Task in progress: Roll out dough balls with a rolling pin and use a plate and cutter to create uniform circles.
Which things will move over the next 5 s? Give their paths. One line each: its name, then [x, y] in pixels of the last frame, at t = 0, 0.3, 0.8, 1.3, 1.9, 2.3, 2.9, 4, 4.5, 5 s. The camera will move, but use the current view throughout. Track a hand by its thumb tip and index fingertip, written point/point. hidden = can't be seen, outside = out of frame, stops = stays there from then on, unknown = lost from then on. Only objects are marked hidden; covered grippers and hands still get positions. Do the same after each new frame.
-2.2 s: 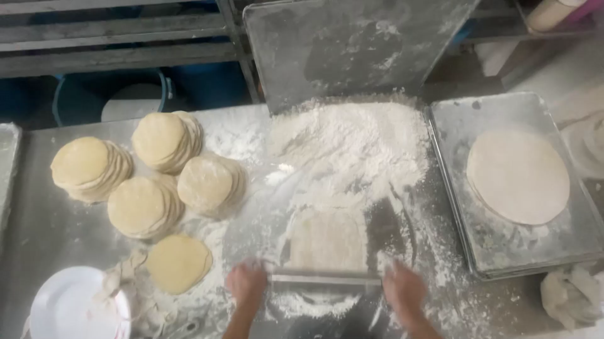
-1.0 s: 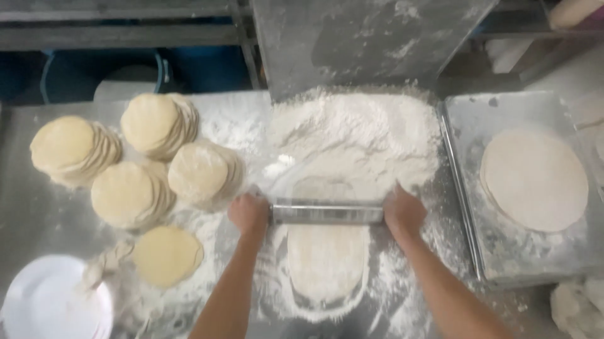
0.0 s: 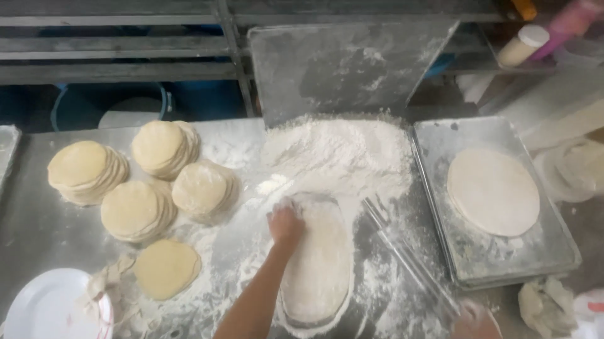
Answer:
steel rolling pin: [415, 266] [420, 257] [420, 257] [420, 257] [420, 257] [425, 262] [391, 271] [319, 329] [281, 248] [317, 221]
large rolled dough sheet: [317, 261] [324, 265] [230, 274] [324, 298] [331, 260] [327, 278] stops
left hand: [301, 207]/[289, 201] [313, 232]/[313, 227] [229, 302]/[232, 303] outside/[349, 323] [341, 283]/[342, 255] [358, 294]/[356, 266] [304, 277]/[299, 250] [253, 287]/[258, 287] [212, 277]/[214, 276] [250, 240]/[246, 246]
right hand: [443, 326]/[438, 310] [344, 235]/[356, 209] [267, 280]/[265, 283] [383, 296]/[364, 279] [467, 331]/[479, 317] [455, 336]/[459, 323] [440, 328]/[441, 332] [389, 329]/[393, 334] [329, 216]/[333, 216] [375, 215]/[380, 214]

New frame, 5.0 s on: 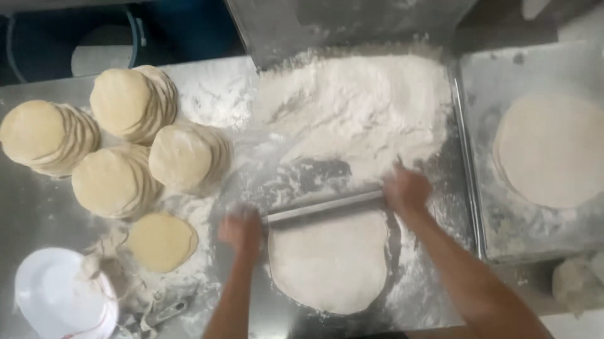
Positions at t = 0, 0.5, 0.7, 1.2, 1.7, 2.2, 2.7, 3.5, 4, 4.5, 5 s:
steel rolling pin: [325, 208] [337, 249] [336, 257] [339, 287] [337, 338] [334, 325] [397, 254] [274, 269] [335, 198] [365, 175] [365, 175]
left hand: [252, 228]/[249, 234] [273, 221]/[270, 222] [276, 215]/[271, 215] [271, 246]/[269, 246] [273, 293]/[272, 289] [272, 281]/[273, 280] [340, 199]/[334, 197] [220, 333]/[225, 325] [263, 213]/[264, 227] [299, 217]/[292, 212] [304, 268]/[304, 262]
right hand: [391, 196]/[398, 195] [410, 247]/[416, 246] [406, 268]/[414, 264] [411, 290]/[415, 295] [418, 332]/[421, 333] outside/[416, 335] [456, 293]/[457, 297] [307, 211]/[309, 204] [402, 185]/[409, 179] [389, 207]/[382, 205] [380, 264]/[378, 247]

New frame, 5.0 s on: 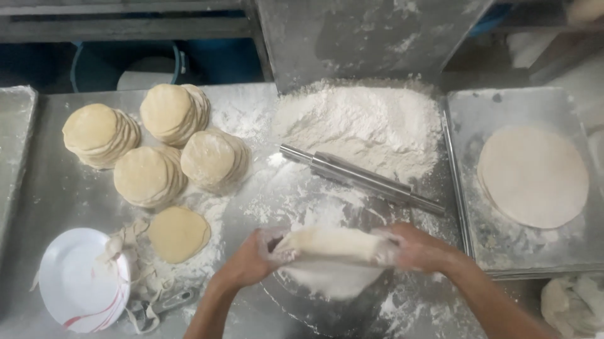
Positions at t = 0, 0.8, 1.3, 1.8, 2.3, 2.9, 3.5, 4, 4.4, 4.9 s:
large rolled dough sheet: [332, 256] [316, 253] [326, 249] stops
white plate with red stripes: [84, 280] [84, 280] [91, 275] outside [83, 248] [318, 244] [322, 247] [315, 248] [329, 245] [328, 246]
wheel dough cutter: [159, 309] [159, 309] [159, 309] [140, 277] [240, 301] [433, 309] [412, 261] [416, 288] [395, 282] [393, 288]
left hand: [298, 255]/[299, 250] [248, 311]/[252, 285] [112, 314]/[109, 283] outside [29, 282]/[41, 271] [282, 257]/[287, 250] [276, 288]/[280, 278] [271, 250]/[274, 238] [283, 233]/[286, 217] [294, 239]/[298, 216]
right hand: [372, 260]/[373, 246] [326, 299]/[327, 295] [187, 297]/[182, 289] [161, 291]/[167, 289] [276, 321]/[280, 333] outside/[422, 338] [422, 306]/[409, 294] [392, 312]/[383, 304] [369, 286]/[388, 285] [374, 299]/[379, 294]

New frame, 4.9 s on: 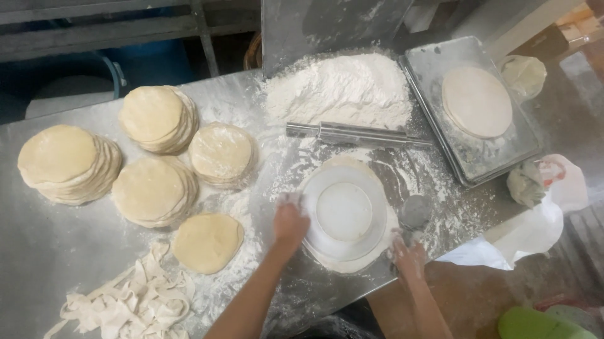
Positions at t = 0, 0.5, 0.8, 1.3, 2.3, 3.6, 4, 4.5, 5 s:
wheel dough cutter: [412, 222] [330, 292] [358, 295] [413, 223] [266, 219] [275, 271] stops
strip of dough trimmings: hidden hidden hidden hidden hidden [363, 253] [231, 294] hidden hidden
left hand: [309, 218]/[304, 197] [353, 222]/[348, 221] [348, 225]/[343, 227] [345, 227]/[348, 227] [353, 226]/[348, 215] [327, 286]/[329, 275] [181, 330]/[164, 314] [305, 252]/[290, 238] [300, 237]/[286, 233]
right hand: [397, 241]/[397, 237] [326, 281]/[318, 295] [345, 277]/[334, 290] [409, 238]/[411, 243] [281, 244]/[279, 244] [390, 232]/[387, 218] [309, 288]/[300, 274] [378, 214]/[375, 206] [374, 213]/[365, 202]

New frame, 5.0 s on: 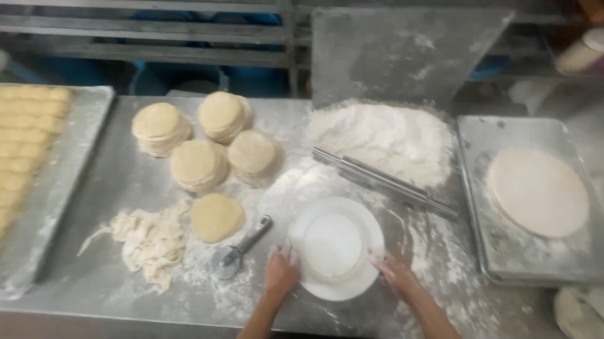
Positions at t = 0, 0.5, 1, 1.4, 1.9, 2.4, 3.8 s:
large rolled dough sheet: [340, 239] [340, 239] [340, 239] [339, 244] [355, 248] [478, 231] [565, 189]
white plate with red stripes: [335, 248] [220, 224] [119, 225] stops
left hand: [296, 252]/[288, 244] [168, 252]/[172, 242] [275, 246]/[274, 239] [316, 218]/[312, 210] [329, 240]/[323, 235] unknown
right hand: [381, 265]/[377, 251] [263, 272]/[246, 246] [355, 321]/[357, 295] [364, 306]/[368, 289] [364, 242]/[358, 233] [487, 287]/[479, 271] [553, 290]/[558, 281]

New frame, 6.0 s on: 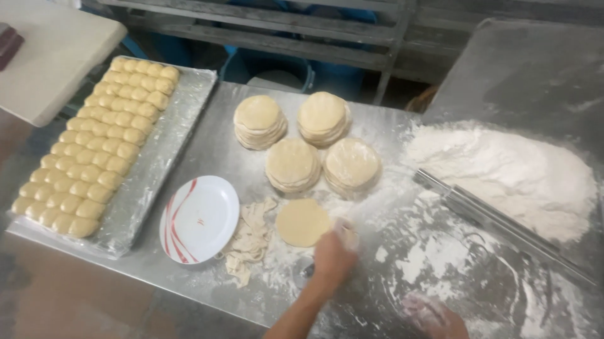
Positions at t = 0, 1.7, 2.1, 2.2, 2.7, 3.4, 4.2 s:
steel rolling pin: [504, 229] hidden [504, 331] [513, 331] [544, 331] [547, 334] outside
small yellow dough disc: [303, 222] [303, 222] [416, 280] [418, 280] [421, 292] [498, 308] [441, 286]
left hand: [361, 241]/[352, 229] [491, 207]/[482, 192] [425, 291]/[412, 262] [436, 278]/[410, 248] [414, 284]/[399, 261] [466, 301]/[461, 295] outside/[509, 325]

